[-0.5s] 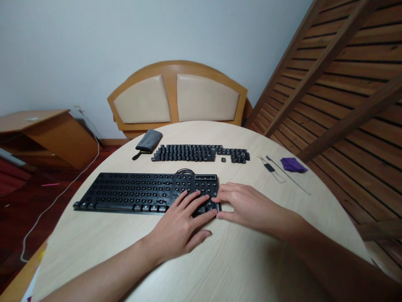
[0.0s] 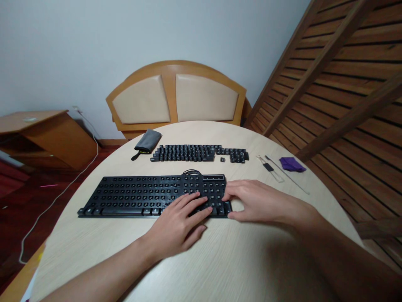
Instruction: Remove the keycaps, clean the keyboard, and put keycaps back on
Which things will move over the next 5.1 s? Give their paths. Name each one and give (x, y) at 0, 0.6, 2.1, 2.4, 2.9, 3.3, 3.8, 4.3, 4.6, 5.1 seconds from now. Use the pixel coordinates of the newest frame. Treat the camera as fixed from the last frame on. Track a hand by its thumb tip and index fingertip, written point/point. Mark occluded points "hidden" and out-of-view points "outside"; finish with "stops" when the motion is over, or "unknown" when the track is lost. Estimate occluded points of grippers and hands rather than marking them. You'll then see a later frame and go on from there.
black keycap: (242, 161) (240, 163) (221, 193) (223, 197) (219, 202) (222, 204) (223, 204) (223, 204) (221, 204) (223, 200)
left hand: (202, 227)/(212, 211) (194, 215)/(201, 210) (204, 209)/(205, 204) (217, 203)/(223, 196) (217, 204)/(220, 201) (222, 207)/(225, 205) (219, 207)/(225, 206) (221, 206)/(226, 206) (217, 206)/(222, 204) (218, 201)/(227, 197)
right hand: (232, 213)/(229, 206) (240, 166)/(239, 168) (220, 197)/(219, 192) (222, 203)/(226, 195) (223, 185)/(217, 183) (221, 187)/(215, 182) (221, 186)/(215, 183) (221, 186)/(217, 178) stops

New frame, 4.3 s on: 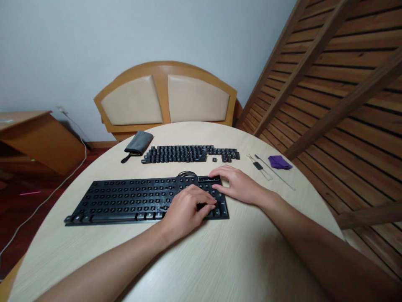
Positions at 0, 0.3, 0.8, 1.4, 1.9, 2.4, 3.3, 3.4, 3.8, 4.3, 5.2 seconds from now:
black keycap: (214, 204) (212, 203) (214, 199) (214, 203) (215, 203) (216, 204) hidden hidden hidden hidden (222, 201)
left hand: (213, 205)/(218, 206) (209, 206)/(213, 204) (210, 201)/(219, 197) (211, 205)/(216, 201) (212, 205)/(218, 206) (214, 206)/(216, 206) (218, 217)/(218, 208) (217, 217)/(218, 209) (216, 218)/(219, 209) (215, 217)/(218, 206) (212, 220)/(211, 196)
right hand: (213, 186)/(209, 178) (214, 185)/(209, 179) (214, 185)/(208, 180) (214, 185)/(209, 180) (214, 185)/(208, 180) (214, 185)/(208, 180) (214, 184)/(209, 180) (214, 184)/(209, 180) (214, 184)/(208, 180) (216, 185)/(209, 179) (231, 165)/(228, 159)

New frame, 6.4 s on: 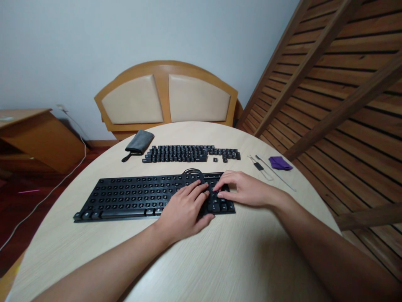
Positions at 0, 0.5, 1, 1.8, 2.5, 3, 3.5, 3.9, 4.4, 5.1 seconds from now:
black keycap: (225, 160) (225, 160) (225, 160) (225, 160) (225, 160) (225, 160) (226, 160) (228, 164) (207, 182) (207, 190)
left hand: (213, 215)/(210, 194) (212, 215)/(211, 194) (212, 215)/(211, 196) (212, 216)/(218, 200) (212, 214)/(219, 198) (212, 215)/(219, 201) (211, 214)/(218, 200) (211, 215)/(216, 198) (201, 194)/(201, 180) (203, 194)/(210, 189)
right hand: (218, 195)/(214, 194) (217, 199)/(214, 197) (218, 202)/(216, 198) (215, 184)/(207, 175) (214, 184)/(207, 175) (214, 184)/(207, 175) (230, 165)/(225, 157) (229, 165)/(226, 163) (211, 185)/(209, 180) (212, 180)/(209, 181)

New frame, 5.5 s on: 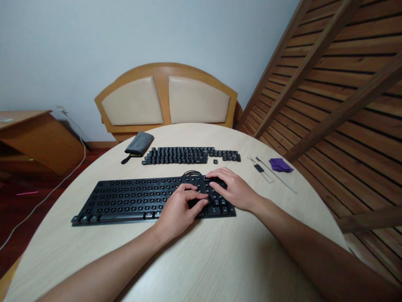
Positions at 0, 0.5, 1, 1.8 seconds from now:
left hand: (205, 200)/(209, 197) (208, 204)/(211, 203) (210, 205)/(211, 203) (208, 205)/(211, 207)

